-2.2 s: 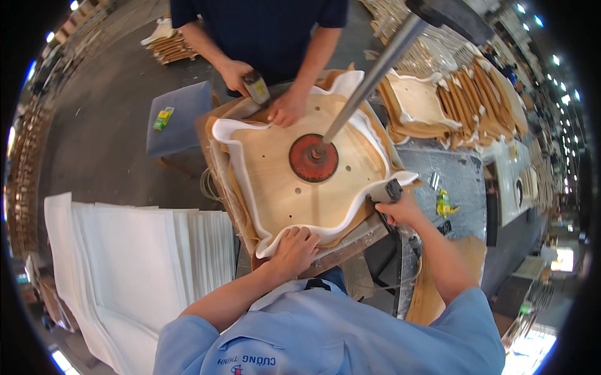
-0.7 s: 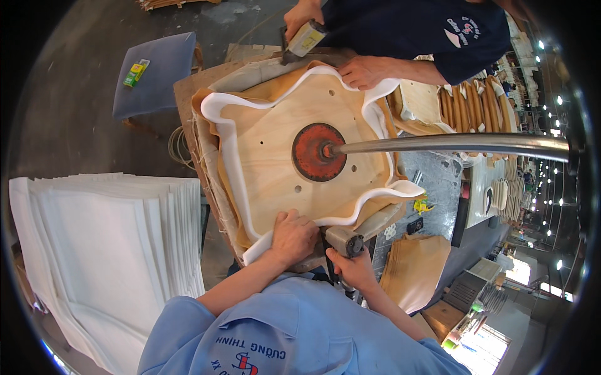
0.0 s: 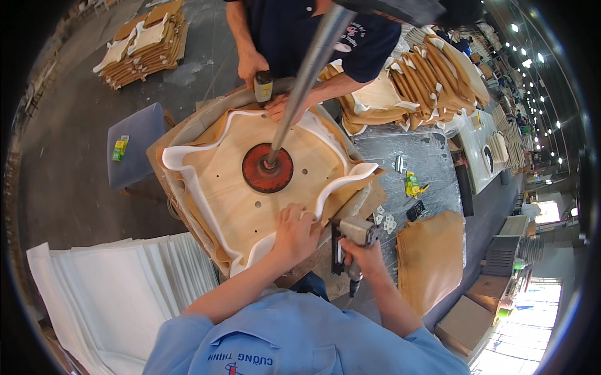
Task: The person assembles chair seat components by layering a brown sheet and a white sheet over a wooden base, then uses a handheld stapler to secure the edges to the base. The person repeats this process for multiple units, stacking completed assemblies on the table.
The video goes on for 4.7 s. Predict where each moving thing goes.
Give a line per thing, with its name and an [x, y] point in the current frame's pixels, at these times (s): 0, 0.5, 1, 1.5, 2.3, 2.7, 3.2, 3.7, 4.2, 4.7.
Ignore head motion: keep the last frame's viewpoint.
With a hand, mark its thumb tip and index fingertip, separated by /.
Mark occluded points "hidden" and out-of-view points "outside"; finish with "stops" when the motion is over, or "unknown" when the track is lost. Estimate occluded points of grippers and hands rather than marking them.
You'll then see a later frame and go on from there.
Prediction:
grey pneumatic staple gun: [355, 236] [355, 203] [348, 200] [348, 204] [347, 206] [345, 206] [345, 209] [341, 213] [346, 219] [339, 222]
left hand: [321, 230]/[313, 217] [330, 211]/[322, 207] [330, 209]/[325, 207] [329, 211]/[323, 210] [324, 217]/[321, 218] [323, 219]/[316, 217] [324, 227]/[313, 223] [319, 222]/[314, 220] [316, 231]/[308, 225] [315, 225]/[310, 224]
right hand: [341, 239]/[343, 228] [345, 213]/[349, 212] [340, 214]/[345, 201] [342, 217]/[345, 207] [340, 222]/[345, 214] [338, 223]/[343, 215] [336, 223]/[343, 217] [330, 226]/[335, 217] [335, 233]/[337, 219] [328, 236]/[333, 228]

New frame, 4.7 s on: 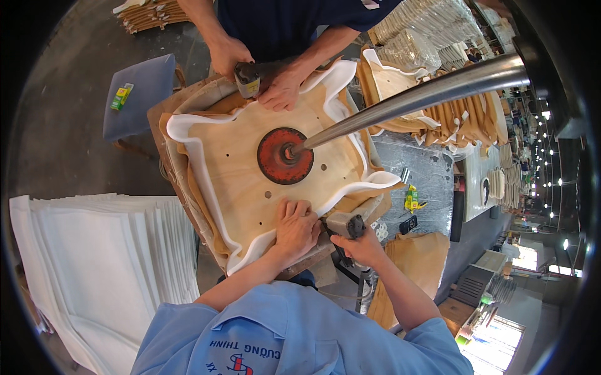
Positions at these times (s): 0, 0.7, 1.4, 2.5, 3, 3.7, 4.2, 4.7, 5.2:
grey pneumatic staple gun: [345, 227] [338, 230] [336, 228] [330, 236] [325, 236] [339, 288] [329, 259] [322, 251] [318, 251]
left hand: [318, 224]/[314, 222] [315, 227]/[310, 222] [308, 227]/[306, 224] [303, 232]/[295, 197] [295, 232]/[297, 198] [202, 213]/[185, 192] [219, 195]/[185, 178] stops
right hand: [332, 240]/[337, 231] [326, 239]/[333, 234] [321, 239]/[330, 233] [316, 246]/[322, 240] [312, 249]/[321, 227] [323, 292]/[338, 271] [311, 266]/[327, 242] [305, 259]/[318, 239] [302, 258]/[317, 235]

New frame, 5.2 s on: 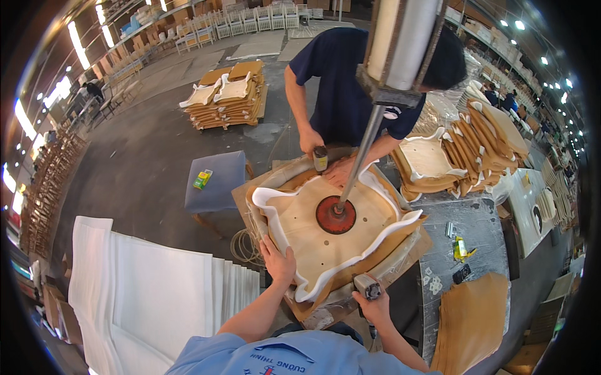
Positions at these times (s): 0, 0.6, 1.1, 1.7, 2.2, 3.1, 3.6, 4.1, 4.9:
grey pneumatic staple gun: [367, 288] [363, 286] [365, 289] [368, 286] [381, 312] [390, 292] [394, 290] [395, 275] [388, 266]
left hand: [290, 247]/[262, 234] [289, 247]/[262, 234] [281, 261]/[278, 244] [286, 269]/[289, 265] [324, 287]/[324, 284] [370, 277]/[365, 274] [371, 278]/[367, 276] [371, 269]/[367, 268] [372, 271]/[368, 269]
right hand: [353, 294]/[366, 275] [350, 295]/[362, 271] [352, 295]/[367, 274] [357, 292]/[374, 272] [364, 317]/[381, 296] [378, 297]/[387, 283] [381, 296]/[391, 283] [383, 279]/[385, 280] [376, 272]/[383, 278]

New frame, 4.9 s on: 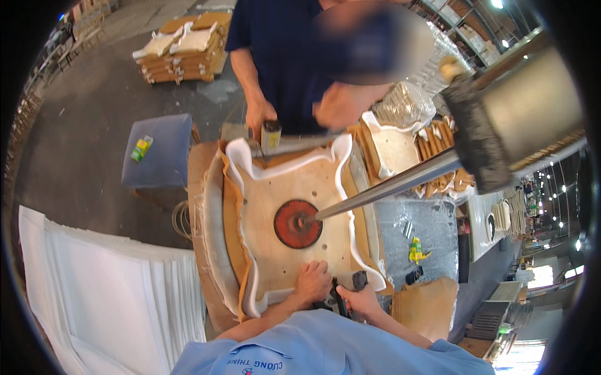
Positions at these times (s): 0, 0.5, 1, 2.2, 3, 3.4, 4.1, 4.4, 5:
grey pneumatic staple gun: [350, 284] [354, 283] [351, 281] [312, 300] [352, 297] [352, 288] [351, 287] [346, 291] [344, 286]
left hand: [331, 283]/[327, 280] [296, 300]/[293, 293] [286, 299]/[282, 294] [294, 295]/[291, 294] [327, 288]/[325, 275] [331, 284]/[330, 279] [324, 286]/[322, 279] stops
right hand: [337, 289]/[344, 296] [335, 284]/[340, 286] [332, 284]/[339, 282] [297, 306]/[303, 308] [337, 299]/[340, 300] [339, 294]/[344, 295] [338, 292]/[343, 292] [333, 296]/[340, 296] [331, 293]/[338, 293]

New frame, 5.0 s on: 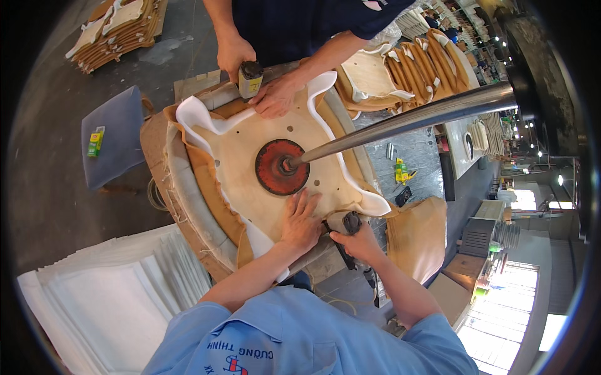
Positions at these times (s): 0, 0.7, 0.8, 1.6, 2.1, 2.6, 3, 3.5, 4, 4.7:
grey pneumatic staple gun: [343, 224] [340, 228] [339, 229] [331, 231] [328, 237] [343, 267] [349, 285] [382, 237] [375, 198] [377, 197]
left hand: [320, 228]/[317, 223] [312, 229]/[310, 222] [312, 228]/[309, 221] [307, 226]/[306, 222] [305, 228]/[306, 224] [317, 267]/[318, 261] [307, 279]/[313, 253] [311, 265]/[308, 241] [317, 261]/[310, 235] [310, 257]/[307, 235]
right hand: [332, 234]/[338, 232] [329, 238]/[334, 235] [328, 241]/[333, 237] [318, 242]/[326, 242] [314, 247]/[321, 249] [330, 272]/[333, 263] [338, 285]/[347, 279] [379, 229]/[381, 229] [377, 190]/[377, 191] [378, 208]/[377, 209]

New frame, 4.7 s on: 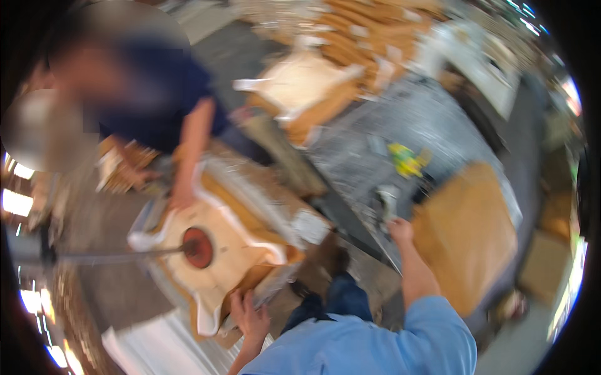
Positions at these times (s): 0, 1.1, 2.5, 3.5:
left hand: [264, 305]/[247, 288] [257, 301]/[244, 284] [276, 305]/[264, 285] [293, 288]/[281, 270]
right hand: [387, 222]/[390, 222] [426, 232]/[440, 223] [423, 222]/[423, 219] [457, 228]/[455, 228]

